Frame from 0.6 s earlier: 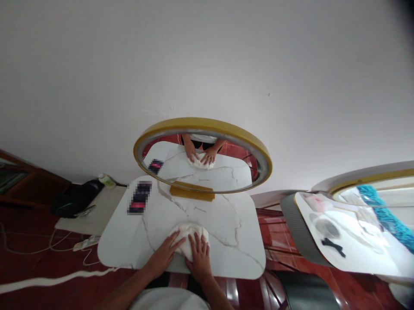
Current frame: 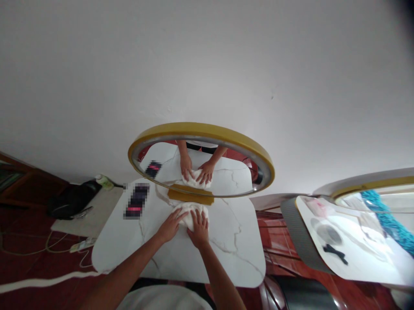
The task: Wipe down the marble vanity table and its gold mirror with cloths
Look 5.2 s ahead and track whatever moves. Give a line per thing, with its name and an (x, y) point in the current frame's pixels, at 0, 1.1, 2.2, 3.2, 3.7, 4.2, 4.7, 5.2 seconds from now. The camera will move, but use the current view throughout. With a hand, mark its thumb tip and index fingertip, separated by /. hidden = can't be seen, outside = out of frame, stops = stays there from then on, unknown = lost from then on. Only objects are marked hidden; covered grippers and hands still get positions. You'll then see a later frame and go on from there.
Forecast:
white cloth: (191, 214) (179, 235) (167, 251) (169, 218) (178, 240) (187, 235) (195, 217) (194, 239)
left hand: (177, 223)/(188, 212) (167, 247)/(175, 233) (155, 265)/(161, 249) (160, 227)/(166, 215) (160, 255)/(171, 242) (170, 248)/(183, 236) (182, 227)/(191, 216) (178, 252)/(186, 236)
right hand: (190, 228)/(193, 211) (180, 253)/(183, 231) (164, 275)/(170, 248) (167, 234)/(174, 214) (180, 264)/(181, 237) (190, 257)/(191, 234) (198, 234)/(199, 215) (198, 261)/(198, 237)

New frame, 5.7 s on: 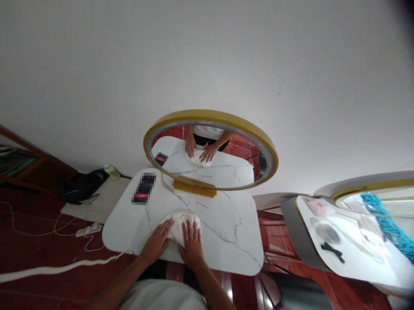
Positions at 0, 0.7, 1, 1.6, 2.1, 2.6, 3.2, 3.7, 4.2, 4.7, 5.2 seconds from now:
white cloth: (180, 226) (164, 220) (163, 212) (164, 188) (165, 187) (161, 211) (165, 191) (165, 187) (166, 211) (172, 224) (146, 220)
left hand: (165, 239)/(174, 223) (161, 216)/(164, 205) (159, 215)/(163, 203) (159, 194)/(163, 183) (160, 192)/(164, 182) (154, 218)/(160, 204) (160, 197)/(164, 186) (160, 192)/(164, 182) (163, 211)/(166, 200) (170, 235)/(177, 222) (144, 234)/(150, 221)
right hand: (180, 247)/(185, 224) (165, 240)/(173, 215) (160, 236)/(169, 214) (158, 210)/(168, 192) (159, 208)/(168, 191) (154, 241)/(163, 217) (157, 215)/(167, 197) (158, 210)/(168, 192) (168, 231)/(172, 210) (177, 245)/(179, 224) (149, 243)/(153, 221)

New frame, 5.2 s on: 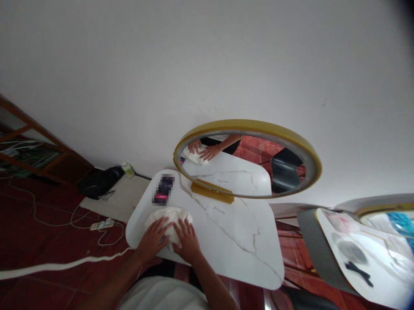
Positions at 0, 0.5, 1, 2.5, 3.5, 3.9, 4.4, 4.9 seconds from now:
white cloth: (169, 222) (150, 222) (172, 236) (188, 238) (197, 237) (170, 231) (167, 227) (204, 226)
left hand: (167, 236)/(173, 223) (150, 233)/(154, 220) (169, 251)/(176, 237) (188, 251)/(192, 237) (186, 250)/(197, 240) (159, 242)/(167, 230) (158, 236)/(166, 225) (196, 234)/(206, 226)

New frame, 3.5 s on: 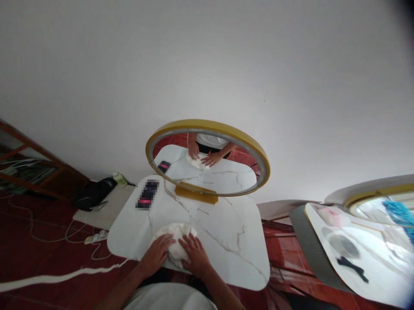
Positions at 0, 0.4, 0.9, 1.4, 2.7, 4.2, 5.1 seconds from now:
white cloth: (175, 239) (148, 233) (145, 230) (184, 227) (188, 221) (176, 209) (167, 234)
left hand: (164, 252)/(175, 241) (138, 245)/(147, 234) (138, 240)/(146, 229) (175, 235)/(185, 226) (178, 229)/(185, 219) (164, 216)/(172, 207) (156, 244)/(163, 232)
right hand: (182, 265)/(181, 240) (153, 255)/(152, 232) (151, 251)/(151, 228) (193, 247)/(190, 228) (192, 238)/(192, 220) (177, 224)/(179, 208) (171, 252)/(172, 231)

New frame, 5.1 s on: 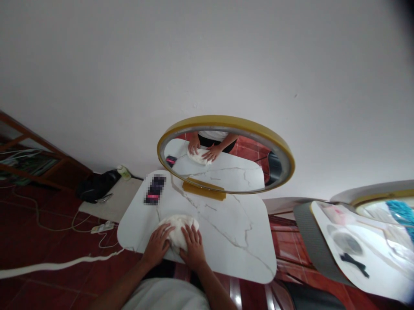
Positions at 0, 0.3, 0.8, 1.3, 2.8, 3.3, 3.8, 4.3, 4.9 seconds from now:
white cloth: (178, 230) (183, 233) (214, 245) (218, 227) (240, 245) (245, 211) (251, 202) (256, 204) (263, 231)
left hand: (167, 240)/(174, 228) (172, 243)/(180, 231) (201, 255)/(209, 242) (207, 236)/(214, 225) (229, 256)/(238, 243) (237, 217)/(243, 209) (242, 207)/(248, 198) (246, 211)/(253, 202) (254, 240)/(261, 228)
right hand: (183, 249)/(184, 228) (189, 256)/(190, 233) (221, 269)/(219, 245) (224, 244)/(222, 226) (250, 267)/(246, 244) (251, 224)/(249, 209) (256, 213)/(254, 199) (262, 217)/(260, 203) (270, 247)/(270, 230)

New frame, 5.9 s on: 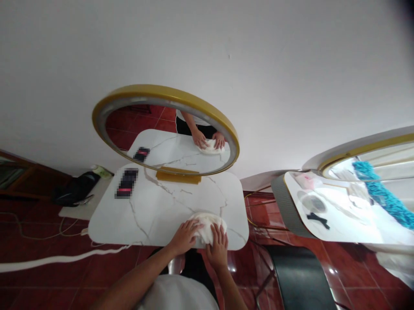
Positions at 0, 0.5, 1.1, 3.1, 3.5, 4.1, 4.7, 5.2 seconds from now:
white cloth: (206, 227) (169, 228) (170, 204) (162, 199) (162, 199) (170, 199) (196, 191) (220, 125)
left hand: (194, 238)/(204, 225) (152, 241)/(162, 227) (155, 213)/(164, 201) unknown
right hand: (211, 245)/(213, 226) (171, 246)/(173, 226) (171, 217)/(173, 201) unknown

